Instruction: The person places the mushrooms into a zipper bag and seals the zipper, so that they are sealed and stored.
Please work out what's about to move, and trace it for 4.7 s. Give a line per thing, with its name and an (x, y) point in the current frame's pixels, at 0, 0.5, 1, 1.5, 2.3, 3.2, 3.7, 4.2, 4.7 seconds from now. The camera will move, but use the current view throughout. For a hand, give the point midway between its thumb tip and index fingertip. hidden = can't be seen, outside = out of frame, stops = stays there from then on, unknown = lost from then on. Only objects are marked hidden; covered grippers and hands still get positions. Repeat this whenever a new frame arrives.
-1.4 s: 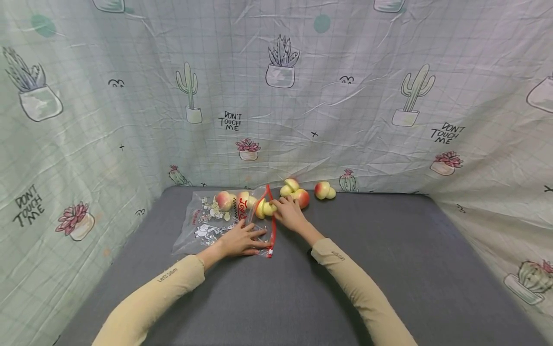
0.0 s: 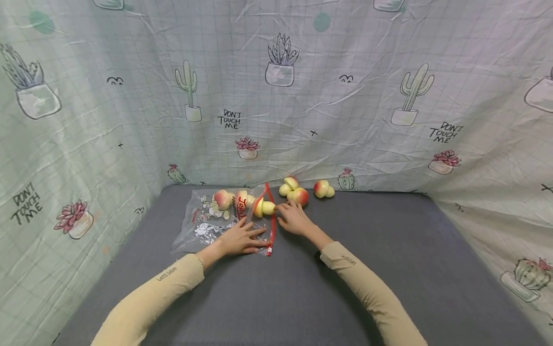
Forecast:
red-capped yellow toy mushroom: (264, 208) (262, 207) (260, 207) (258, 207) (255, 206) (250, 207) stops
right hand: (273, 215) (272, 214) (270, 215) (268, 215) (266, 215) (261, 217) stops

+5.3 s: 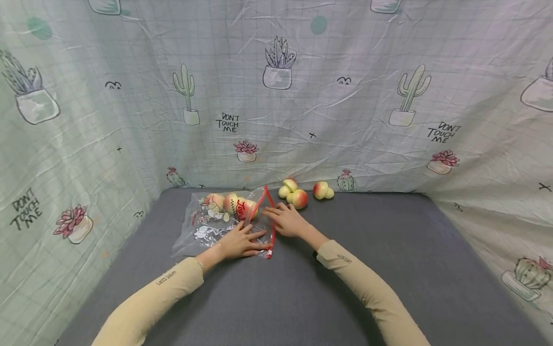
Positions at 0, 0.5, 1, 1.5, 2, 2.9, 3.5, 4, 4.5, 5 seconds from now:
right hand: (265, 219) (276, 215) (291, 206) (301, 203) (311, 202) (321, 191) (320, 190) (317, 192) (319, 193) (322, 196)

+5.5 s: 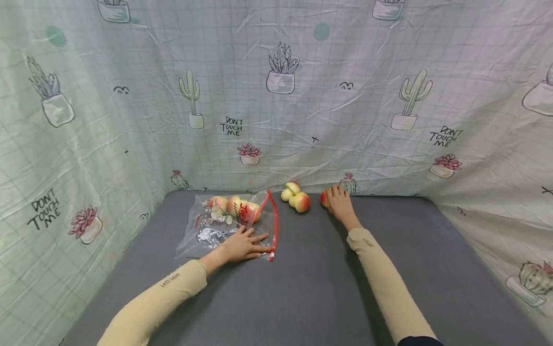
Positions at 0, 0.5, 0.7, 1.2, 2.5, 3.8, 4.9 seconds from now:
red-capped yellow toy mushroom: (327, 199) (328, 201) (327, 200) (327, 202) (311, 206) (289, 214) (272, 214)
right hand: (326, 199) (328, 201) (328, 202) (327, 203) (306, 207) (284, 216) (270, 215)

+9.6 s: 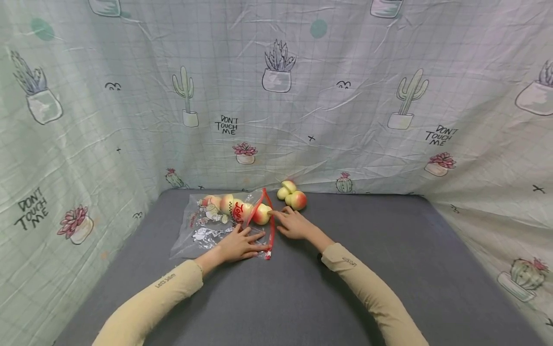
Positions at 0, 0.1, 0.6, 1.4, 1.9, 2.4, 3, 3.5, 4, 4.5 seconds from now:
red-capped yellow toy mushroom: (262, 214) (262, 214) (259, 215) (255, 214) (250, 214) stops
right hand: (271, 221) (271, 221) (267, 222) (262, 223) (258, 224) (256, 224) (256, 224) (259, 222) (272, 218) (283, 215)

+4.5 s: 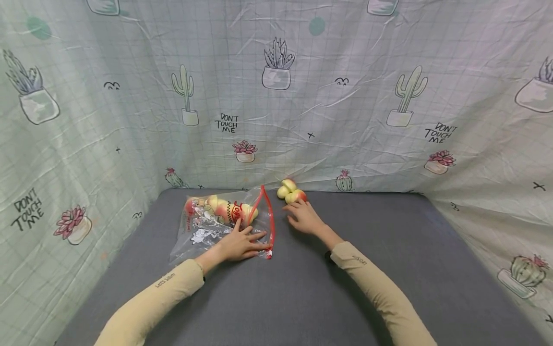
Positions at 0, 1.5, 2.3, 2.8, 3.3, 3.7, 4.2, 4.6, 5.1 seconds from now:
red-capped yellow toy mushroom: (296, 197) (294, 198) (294, 199) (293, 203) (294, 204) (295, 204) stops
right hand: (283, 214) (291, 190) (289, 198) (289, 204) (290, 204) (291, 206) stops

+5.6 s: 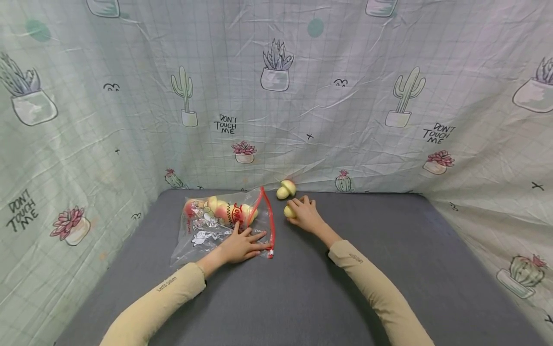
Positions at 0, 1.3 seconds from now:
red-capped yellow toy mushroom: (292, 211) (276, 213)
right hand: (285, 213) (272, 214)

